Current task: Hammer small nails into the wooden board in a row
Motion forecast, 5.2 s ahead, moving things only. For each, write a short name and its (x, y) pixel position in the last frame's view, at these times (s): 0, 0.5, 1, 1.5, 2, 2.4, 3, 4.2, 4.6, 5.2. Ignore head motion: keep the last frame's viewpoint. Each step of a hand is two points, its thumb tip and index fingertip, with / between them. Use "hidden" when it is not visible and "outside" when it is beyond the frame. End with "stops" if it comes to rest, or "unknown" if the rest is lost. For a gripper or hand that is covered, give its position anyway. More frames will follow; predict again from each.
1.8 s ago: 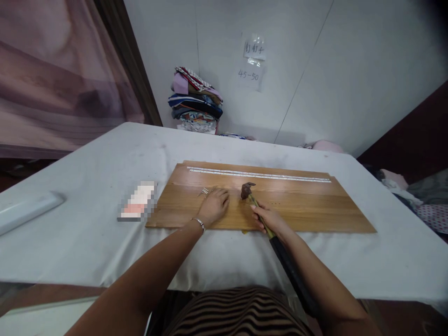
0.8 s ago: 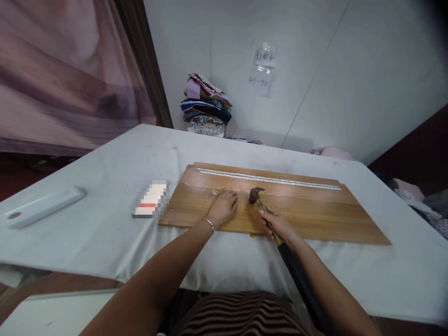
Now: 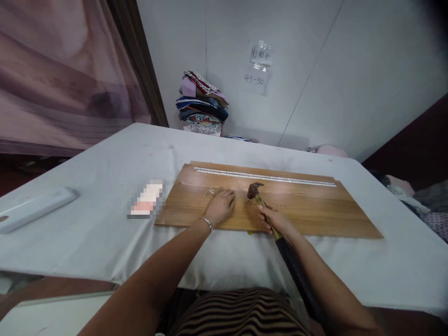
claw hammer with black and yellow handle: (279, 240) (278, 240) (278, 241) (278, 240) (279, 239) (277, 241) (277, 240) (278, 239) (276, 234) (236, 219)
left hand: (234, 200)/(236, 202) (234, 200)/(237, 202) (234, 200)/(236, 202) (234, 200)/(237, 200) (234, 200)/(236, 201) (234, 200)/(237, 200) (234, 200)/(237, 201) (233, 200)/(237, 201) (234, 199)/(238, 199) (253, 178)/(252, 189)

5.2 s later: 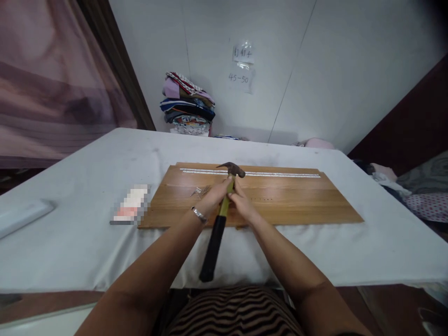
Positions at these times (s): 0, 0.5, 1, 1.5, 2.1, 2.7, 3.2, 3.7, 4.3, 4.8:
claw hammer with black and yellow handle: (221, 217) (197, 228) (202, 232) stops
left hand: (236, 174)/(236, 186) (225, 185)/(225, 194) (229, 191)/(229, 199) unknown

